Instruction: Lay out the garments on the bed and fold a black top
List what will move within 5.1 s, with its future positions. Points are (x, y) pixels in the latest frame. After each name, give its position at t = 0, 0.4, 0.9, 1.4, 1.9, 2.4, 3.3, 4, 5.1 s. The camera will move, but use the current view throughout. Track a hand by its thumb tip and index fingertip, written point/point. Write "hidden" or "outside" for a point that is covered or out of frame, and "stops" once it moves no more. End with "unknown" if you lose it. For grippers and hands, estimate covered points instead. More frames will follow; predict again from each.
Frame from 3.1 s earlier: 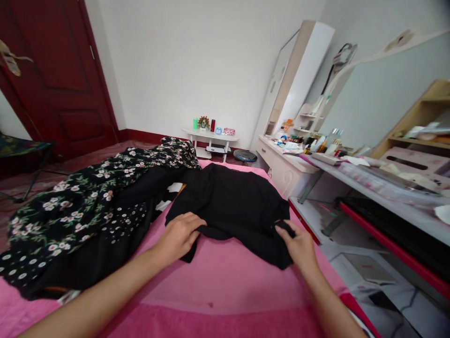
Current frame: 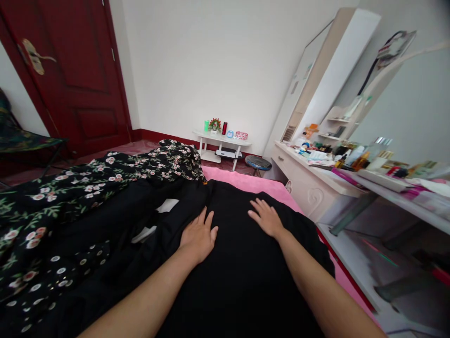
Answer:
black long-sleeved top: (239, 258) (242, 261) (240, 257) (238, 267) (236, 290) (236, 263) (227, 281) (219, 312) (230, 308)
left hand: (217, 227)/(213, 213) (226, 226)/(229, 213) (228, 192)/(224, 187) (223, 210)/(218, 199) (223, 258)/(220, 234) (233, 224)/(228, 210) (226, 245)/(215, 224) (120, 258)/(136, 254) (144, 293)/(168, 249)
right hand: (251, 209)/(252, 200) (257, 204)/(264, 196) (255, 206)/(260, 199) (256, 211)/(262, 204) (226, 266)/(231, 238) (244, 221)/(246, 209) (244, 230)/(253, 220) (242, 234)/(237, 229) (252, 220)/(249, 215)

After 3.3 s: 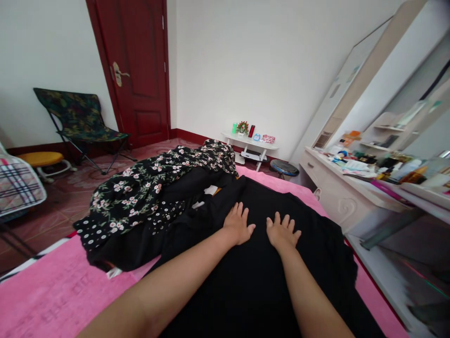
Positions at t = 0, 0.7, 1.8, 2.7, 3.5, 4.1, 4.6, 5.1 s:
black long-sleeved top: (255, 253) (254, 260) (262, 260) (273, 253) (286, 257) (286, 246) (283, 254) (285, 264)
left hand: (256, 225)/(247, 209) (193, 211)/(201, 212) (205, 237)/(218, 215) (225, 271)/(223, 260) (279, 254)/(284, 254) (268, 233)/(261, 216) stops
right hand: (271, 218)/(279, 213) (271, 218)/(266, 215) (283, 206)/(279, 202) (286, 190)/(287, 195) (312, 209)/(325, 207) (250, 194)/(259, 191) (250, 197)/(258, 195) (306, 214)/(302, 212)

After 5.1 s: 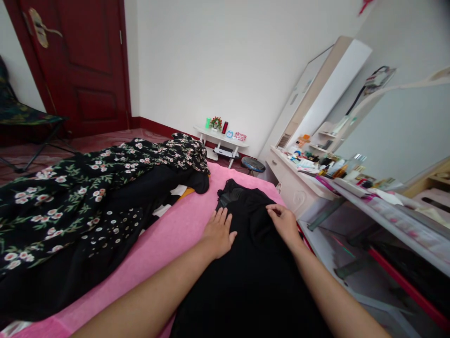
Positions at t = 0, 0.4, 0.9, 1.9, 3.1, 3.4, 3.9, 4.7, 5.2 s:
black long-sleeved top: (252, 258) (253, 239) (249, 236) (254, 263) (248, 259) (248, 245) (248, 236) (251, 235) (246, 260)
left hand: (237, 231)/(232, 215) (238, 231)/(233, 213) (239, 230)/(236, 213) (238, 233)/(236, 216) (227, 219)/(230, 209) (232, 226)/(235, 212) (230, 227)/(240, 221) (233, 229)/(241, 230) (230, 227)/(236, 228)
right hand: (270, 209)/(267, 207) (245, 191)/(249, 190) (236, 185)/(237, 180) (307, 221)/(311, 220) (254, 219)/(252, 217) (248, 198)/(248, 195) (242, 187)/(245, 193) (234, 184)/(235, 183) (234, 199)/(231, 190)

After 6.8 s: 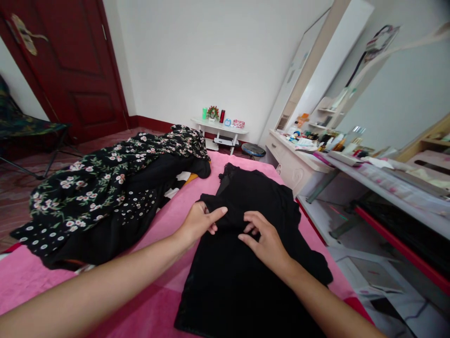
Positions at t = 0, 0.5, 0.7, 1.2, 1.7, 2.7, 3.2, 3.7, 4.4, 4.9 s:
black long-sleeved top: (246, 244) (247, 243) (246, 244) (246, 243) (247, 239) (254, 236) (254, 231) (243, 231) (247, 229) (240, 227)
left hand: (229, 207)/(220, 216) (221, 213)/(220, 215) (208, 245)/(214, 249) (207, 243)/(237, 239) (217, 245)/(227, 251) (244, 225)/(246, 210) (244, 224)/(245, 209) (236, 222)/(243, 214) (231, 192)/(237, 192) (238, 147)/(244, 146)
right hand: (243, 236)/(241, 221) (262, 216)/(251, 210) (258, 238)/(247, 230) (253, 239)/(236, 235) (246, 253)/(232, 250) (296, 227)/(300, 230) unknown

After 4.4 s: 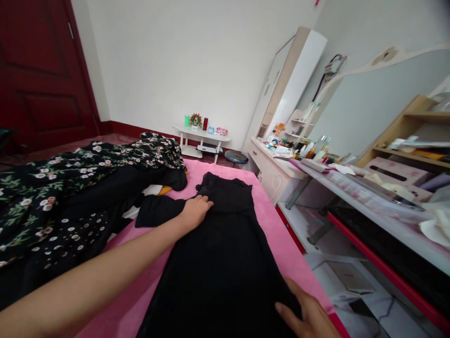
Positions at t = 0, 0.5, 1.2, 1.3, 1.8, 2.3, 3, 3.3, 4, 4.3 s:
black long-sleeved top: (221, 249) (210, 251) (212, 233) (213, 231) (213, 230) (212, 242) (204, 267) (203, 263) (206, 261) (202, 265)
left hand: (206, 206)/(213, 204) (211, 157)/(218, 156) (214, 209)/(214, 199) (213, 210)/(214, 200) (212, 208)/(210, 196) (210, 207)/(206, 195) (217, 224)/(220, 225) (219, 229)/(222, 228) (222, 228)/(224, 230) (211, 220)/(212, 222)
right hand: (276, 299)/(271, 271) (245, 286)/(238, 256) (230, 189)/(226, 187) (229, 184)/(225, 180) (225, 178)/(226, 180) (215, 191)/(220, 186) (242, 307)/(234, 298) outside/(208, 330) outside outside

